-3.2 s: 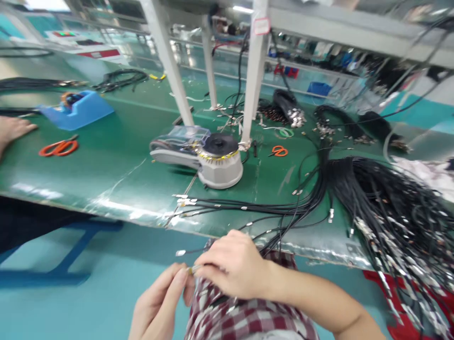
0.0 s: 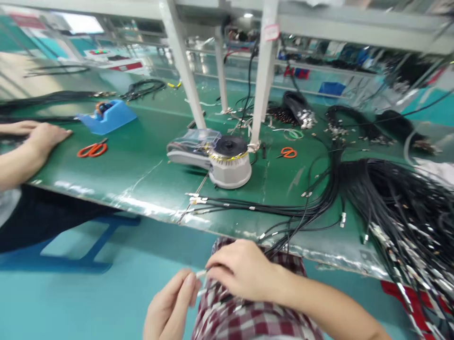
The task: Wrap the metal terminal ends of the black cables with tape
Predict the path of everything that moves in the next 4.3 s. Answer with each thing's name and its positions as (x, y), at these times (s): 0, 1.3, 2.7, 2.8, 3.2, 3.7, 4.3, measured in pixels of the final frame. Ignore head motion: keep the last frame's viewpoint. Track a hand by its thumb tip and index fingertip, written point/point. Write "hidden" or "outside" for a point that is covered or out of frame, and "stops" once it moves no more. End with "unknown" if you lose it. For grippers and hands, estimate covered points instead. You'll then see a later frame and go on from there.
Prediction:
black cable with metal terminal: (203, 273) (213, 251) hidden hidden hidden hidden hidden
black cable with metal terminal: hidden hidden (213, 211) (215, 211) (206, 226) (219, 237) (218, 244)
left hand: (196, 271)/(192, 300) (211, 252)/(212, 260) (190, 228)/(193, 218) (193, 219)/(196, 209) (194, 230)/(195, 230) (203, 246)/(203, 246) (199, 251)/(201, 254)
right hand: (207, 273)/(207, 271) (215, 261)/(217, 270) (229, 209)/(229, 208) (229, 208)/(230, 208) (208, 229)/(204, 223) (233, 232)/(232, 231) (230, 237)/(230, 233)

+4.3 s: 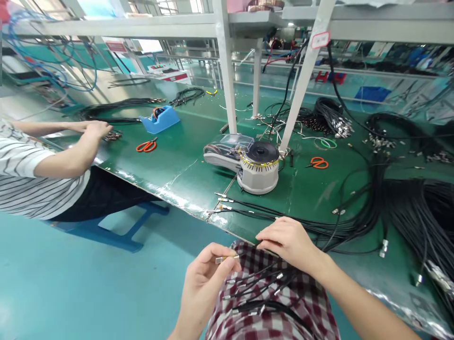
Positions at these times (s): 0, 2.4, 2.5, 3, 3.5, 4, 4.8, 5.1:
black cable with metal terminal: (248, 252) (237, 262) (238, 261) (240, 261) (240, 264) (234, 264) (231, 265) (243, 272)
right hand: (259, 247)/(258, 242) (240, 267)/(239, 263) (242, 265)/(240, 262) (243, 265)/(241, 265) (240, 267)/(239, 264) (239, 269)/(234, 266) (236, 270)/(232, 269) (245, 249)/(244, 239)

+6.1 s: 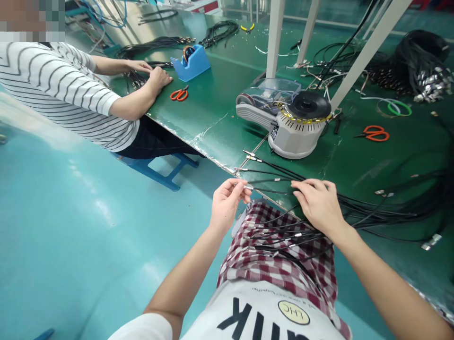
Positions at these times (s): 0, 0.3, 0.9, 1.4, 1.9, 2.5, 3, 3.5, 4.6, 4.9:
black cable with metal terminal: (273, 191) (263, 204) (263, 208) (249, 211) (248, 213) hidden hidden hidden hidden hidden
black cable with metal terminal: hidden hidden hidden hidden hidden hidden (267, 180) (265, 195) (251, 209) (251, 209)
left hand: (244, 184)/(247, 184) (249, 198)/(253, 198) (251, 206)/(250, 202) (243, 208)/(244, 225) (244, 208)/(243, 225) (249, 212)/(242, 226) (236, 185)/(242, 192) (232, 193)/(232, 205) (241, 204)/(242, 216) (243, 204)/(242, 216)
right hand: (298, 192)/(295, 187) (265, 205)/(265, 200) (273, 217)/(273, 203) (253, 215)/(249, 213) (251, 217)/(247, 217) (277, 185)/(278, 181) (294, 183)/(292, 184) (287, 198)/(286, 195) (251, 211)/(250, 210) (251, 212)/(250, 212)

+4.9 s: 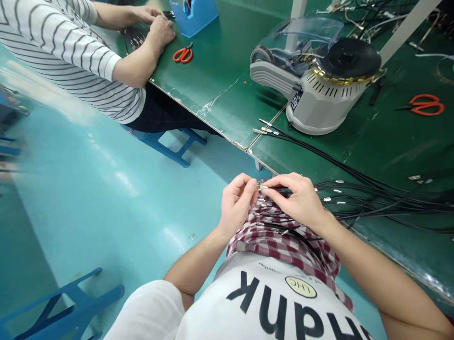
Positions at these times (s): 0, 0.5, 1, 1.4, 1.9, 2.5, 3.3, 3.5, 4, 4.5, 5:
black cable with metal terminal: (265, 187) (265, 189) (267, 183) (270, 181) (272, 180) hidden hidden hidden hidden hidden hidden
black cable with metal terminal: hidden hidden hidden hidden hidden (287, 162) (290, 139) (291, 138) (284, 175) (278, 192) (262, 194)
left hand: (256, 181)/(255, 194) (259, 179)/(258, 194) (263, 182)/(262, 181) (269, 184)/(264, 186) (272, 183)/(266, 186) (263, 187)/(261, 190) (268, 178)/(271, 179) (270, 178)/(272, 178) (245, 163)/(250, 161) (255, 186)/(260, 185) (241, 191)/(247, 190)
right hand: (264, 190)/(264, 189) (264, 191)/(262, 192) (272, 186)/(267, 186) (272, 186)/(271, 190) (274, 185)/(272, 190) (301, 150)/(300, 150) (312, 144)/(310, 145) (314, 144)/(310, 141) (313, 183)/(310, 177) (300, 197)/(294, 194) (264, 200)/(256, 195)

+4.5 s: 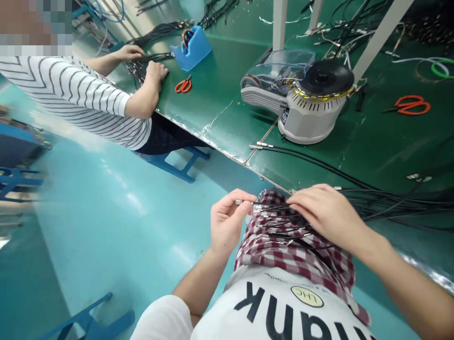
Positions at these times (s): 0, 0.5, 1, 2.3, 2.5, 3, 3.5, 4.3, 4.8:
black cable with metal terminal: (273, 204) (257, 209) (255, 209) hidden hidden hidden hidden hidden hidden
black cable with metal terminal: hidden hidden hidden (282, 154) (287, 151) (287, 151) (273, 180) (260, 196) (260, 196)
left hand: (250, 202)/(254, 200) (237, 207)/(243, 206) (243, 205)/(247, 219) (241, 199)/(237, 210) (242, 187)/(240, 196) (257, 184)/(254, 192) (234, 175)/(236, 176) (256, 194)/(255, 190) (256, 193)/(255, 191)
right hand: (295, 206)/(290, 204) (259, 214)/(252, 209) (257, 214)/(255, 214) (305, 163)/(306, 158) (310, 158)/(310, 158) (306, 159)/(309, 159) (301, 185)/(304, 184) (265, 203)/(263, 203) (266, 204)/(264, 203)

